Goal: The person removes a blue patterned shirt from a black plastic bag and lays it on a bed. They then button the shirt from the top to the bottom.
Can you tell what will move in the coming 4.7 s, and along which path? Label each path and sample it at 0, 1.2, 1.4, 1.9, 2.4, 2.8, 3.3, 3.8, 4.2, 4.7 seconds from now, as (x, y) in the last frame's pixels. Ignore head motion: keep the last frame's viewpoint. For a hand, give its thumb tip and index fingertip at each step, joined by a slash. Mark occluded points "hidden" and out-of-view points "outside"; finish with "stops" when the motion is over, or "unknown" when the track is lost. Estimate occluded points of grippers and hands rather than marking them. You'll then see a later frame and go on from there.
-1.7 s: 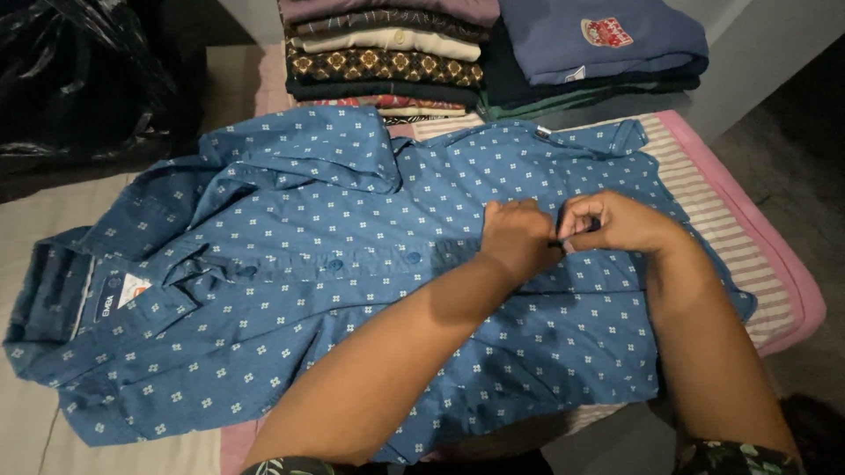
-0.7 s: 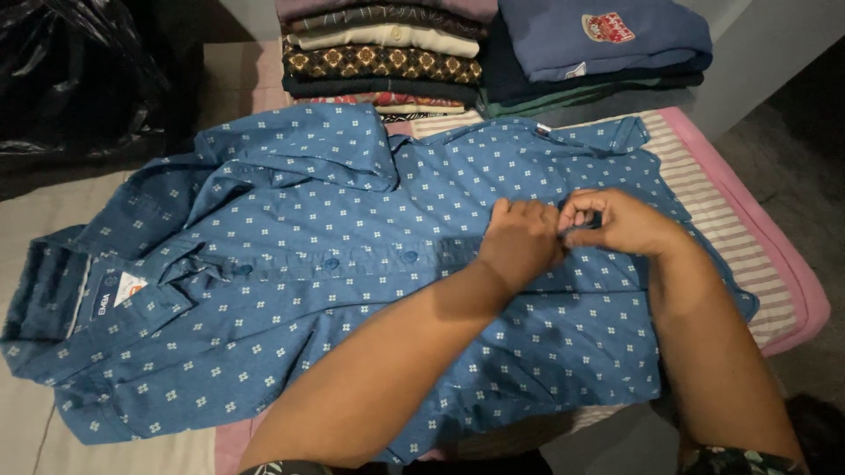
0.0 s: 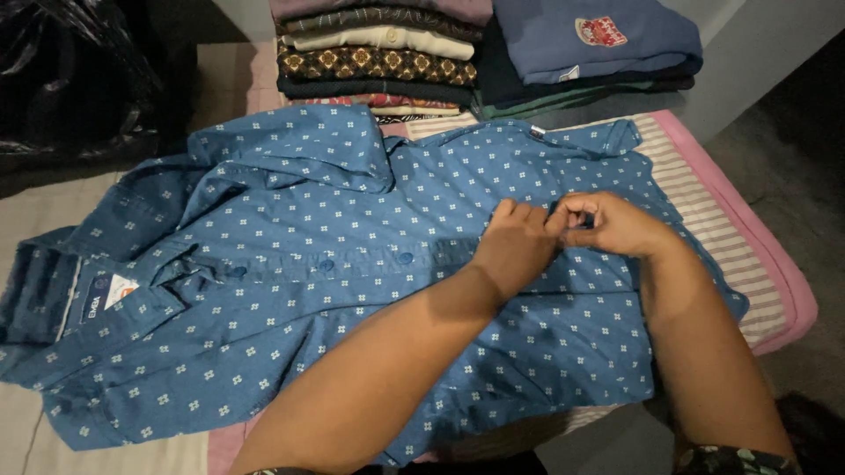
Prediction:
right hand: (556, 249)/(554, 241) (554, 244)/(555, 234) (555, 244)/(556, 234) (553, 241)/(557, 233) (554, 242)/(556, 230) (554, 243)/(555, 233) (550, 249)/(553, 238) (558, 252)/(559, 241) (562, 251)/(557, 242) (577, 243)/(574, 230)

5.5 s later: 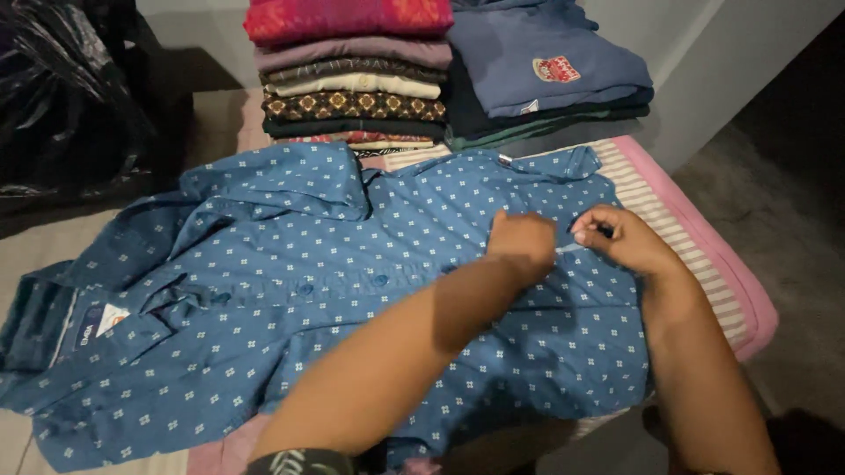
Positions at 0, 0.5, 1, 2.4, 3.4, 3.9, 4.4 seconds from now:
left hand: (549, 243)/(542, 252) (552, 245)/(549, 244) (562, 247)/(561, 244) (565, 246)/(570, 243) (562, 253)/(561, 245) (565, 255)/(563, 246) (560, 250)/(569, 254)
right hand: (573, 243)/(572, 233) (571, 249)/(569, 240) (582, 254)/(581, 241) (571, 260)/(585, 244) (570, 256)/(579, 239) (574, 254)/(584, 246) (600, 258)/(595, 248)

